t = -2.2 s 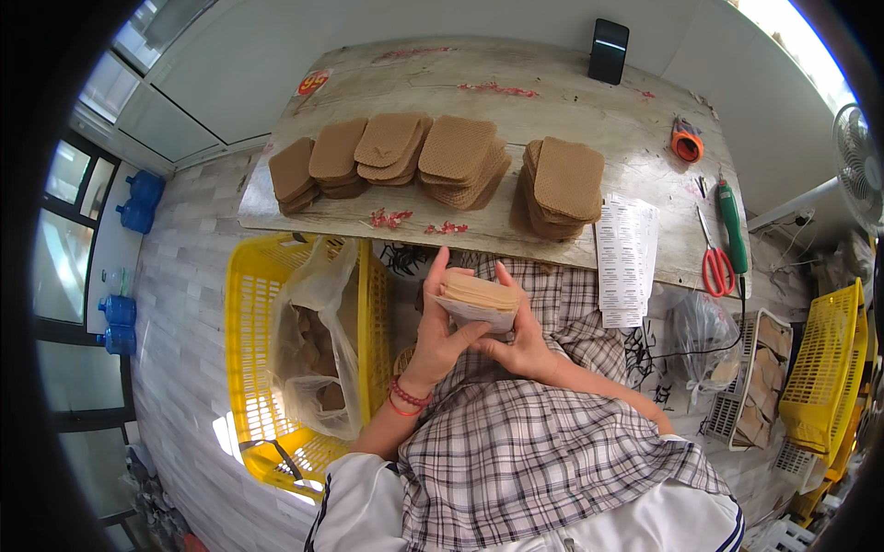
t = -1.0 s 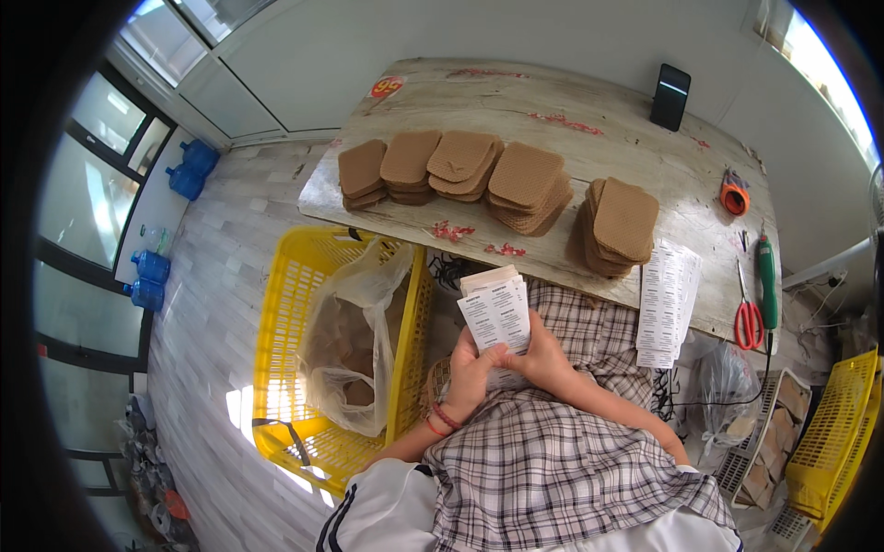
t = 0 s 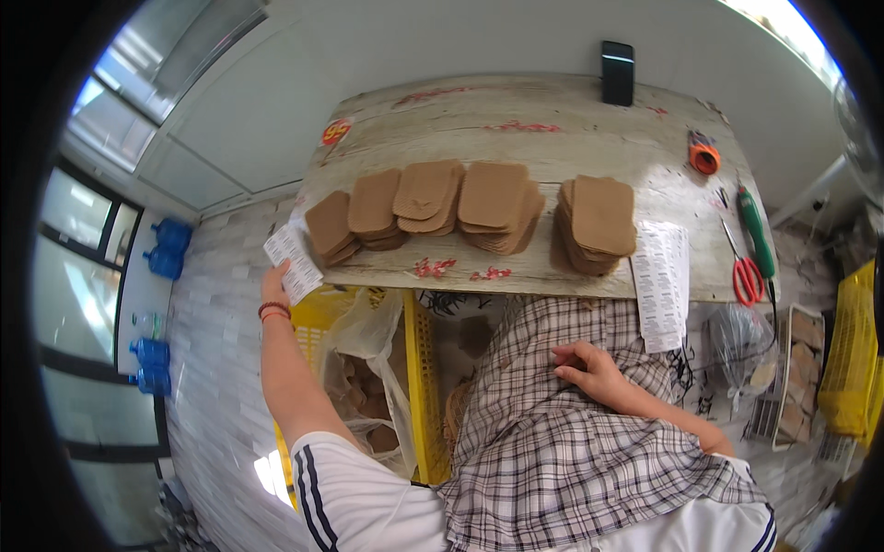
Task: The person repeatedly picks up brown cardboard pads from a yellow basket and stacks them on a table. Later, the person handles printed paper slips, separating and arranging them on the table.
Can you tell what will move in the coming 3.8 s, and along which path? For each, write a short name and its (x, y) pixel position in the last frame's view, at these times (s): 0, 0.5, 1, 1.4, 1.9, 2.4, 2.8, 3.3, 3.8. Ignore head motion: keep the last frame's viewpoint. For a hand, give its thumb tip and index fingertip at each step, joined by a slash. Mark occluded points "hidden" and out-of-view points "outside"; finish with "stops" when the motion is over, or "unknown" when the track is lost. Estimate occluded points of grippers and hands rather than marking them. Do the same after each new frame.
stack of printed paper slips: (662, 284) (662, 284) (662, 284) (662, 284) (650, 282) (661, 275) (683, 257) stops
left hand: (272, 266)/(277, 268) (668, 463)/(713, 406) outside/(787, 545) unknown
right hand: (553, 375)/(549, 354) (558, 385)/(554, 366) (579, 390)/(572, 371) (667, 297)/(688, 280) (651, 306)/(692, 290) (667, 307)/(679, 285) (693, 289)/(695, 277) (709, 275)/(711, 261) (700, 265)/(733, 229)

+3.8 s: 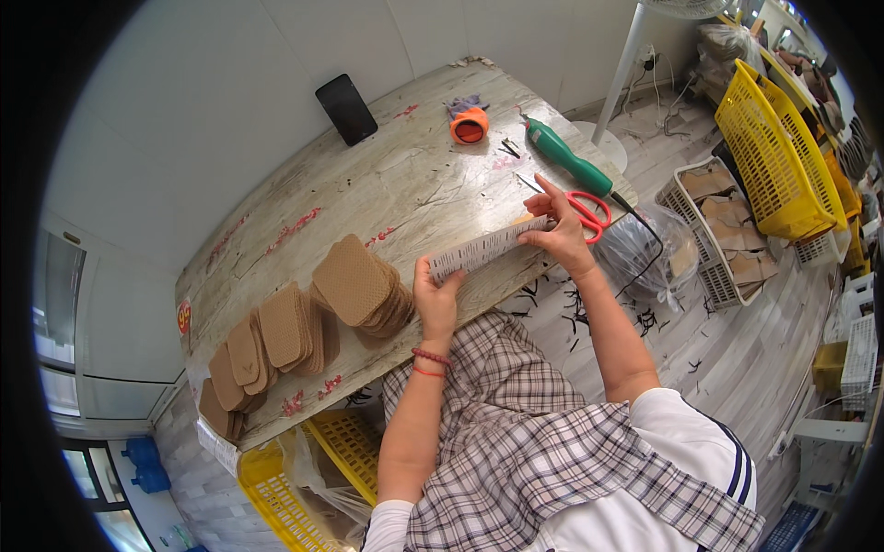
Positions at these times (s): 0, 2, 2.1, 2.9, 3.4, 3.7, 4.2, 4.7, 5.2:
stack of printed paper slips: (488, 248) (461, 354) (449, 361) (350, 371) (395, 343) (375, 359) (382, 377) (375, 364) (370, 333)
stack of brown cardboard pads: (360, 286) (360, 286) (360, 286) (360, 286) (419, 283) stops
single printed paper slip: hidden hidden hidden hidden hidden hidden hidden (427, 357) (444, 370)
left hand: (461, 270)/(445, 254) (413, 353)/(402, 324) (409, 365)/(399, 334) (341, 370)/(339, 349) (385, 336)/(389, 317) (375, 351)/(378, 329) (381, 376)/(377, 357) (360, 347)/(362, 338) (361, 314)/(333, 297)
right hand: (519, 241)/(536, 178) (502, 365)/(504, 342) (490, 372)/(492, 349) (344, 213)/(370, 210) (396, 262)/(415, 232) (430, 238)/(452, 196) (409, 388)/(418, 380) (446, 368)/(447, 366) (467, 382)/(467, 378)

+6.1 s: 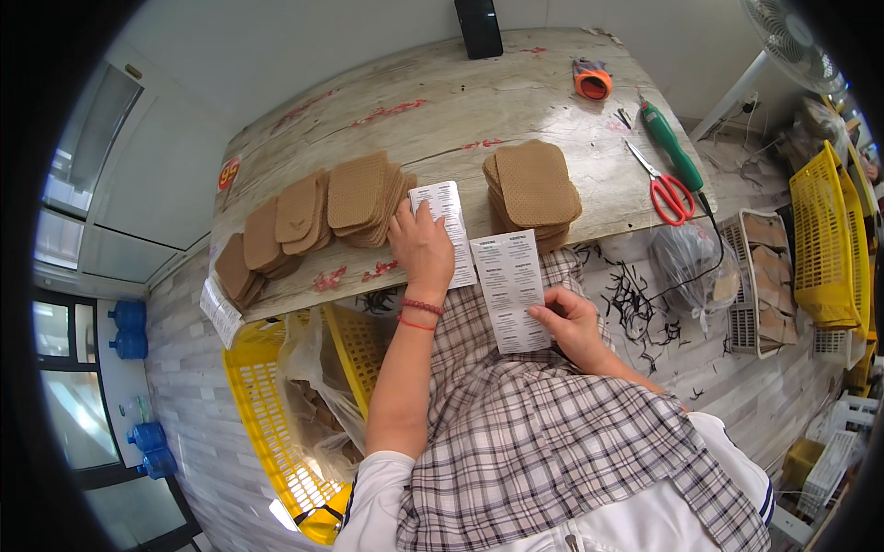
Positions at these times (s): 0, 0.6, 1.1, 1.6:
single printed paper slip: (511, 291) (503, 305) (521, 306) (515, 303)
left hand: (443, 221)/(421, 201) (497, 275)/(502, 273) (509, 285)/(509, 278) (502, 278)/(507, 272)
right hand: (531, 312)/(531, 307) (552, 265)/(545, 254) (577, 249)/(579, 247) (565, 266)/(558, 259)

